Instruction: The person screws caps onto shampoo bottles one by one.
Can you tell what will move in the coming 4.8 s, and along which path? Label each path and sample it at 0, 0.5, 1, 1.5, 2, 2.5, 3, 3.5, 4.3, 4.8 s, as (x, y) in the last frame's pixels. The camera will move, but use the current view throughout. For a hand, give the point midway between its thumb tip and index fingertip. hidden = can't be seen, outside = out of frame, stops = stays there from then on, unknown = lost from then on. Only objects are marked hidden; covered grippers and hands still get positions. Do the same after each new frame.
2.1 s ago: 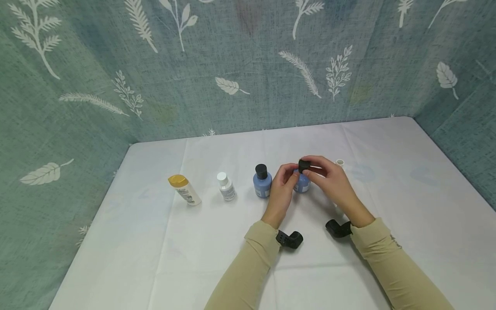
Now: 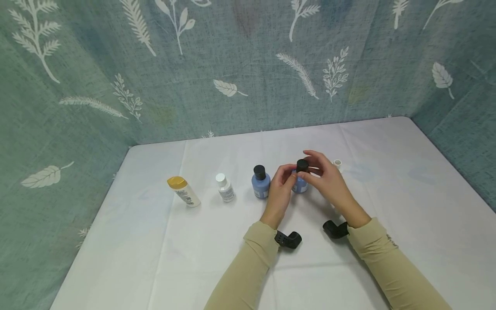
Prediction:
right hand: (291, 163) (294, 162) (292, 164) (291, 164) (293, 162) (292, 164) (292, 165) (293, 163) (296, 159) (299, 157)

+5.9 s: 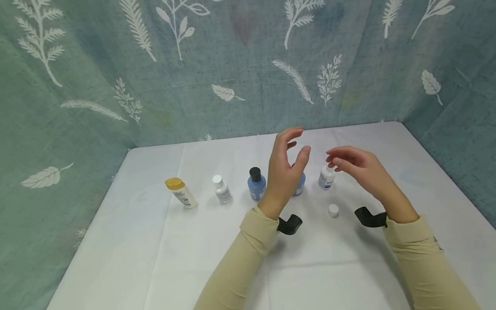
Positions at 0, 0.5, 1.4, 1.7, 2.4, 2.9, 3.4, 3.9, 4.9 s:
white bottle cap: (333, 210) (333, 210) (332, 211) (331, 210) (344, 194) (351, 163) (341, 159) (335, 163) (333, 168)
left hand: (295, 141) (320, 146) (320, 162) (320, 165) (318, 168) stops
right hand: (320, 158) (325, 185) (319, 205) (318, 211) (332, 188) (338, 159) (332, 158) (326, 161) (322, 165)

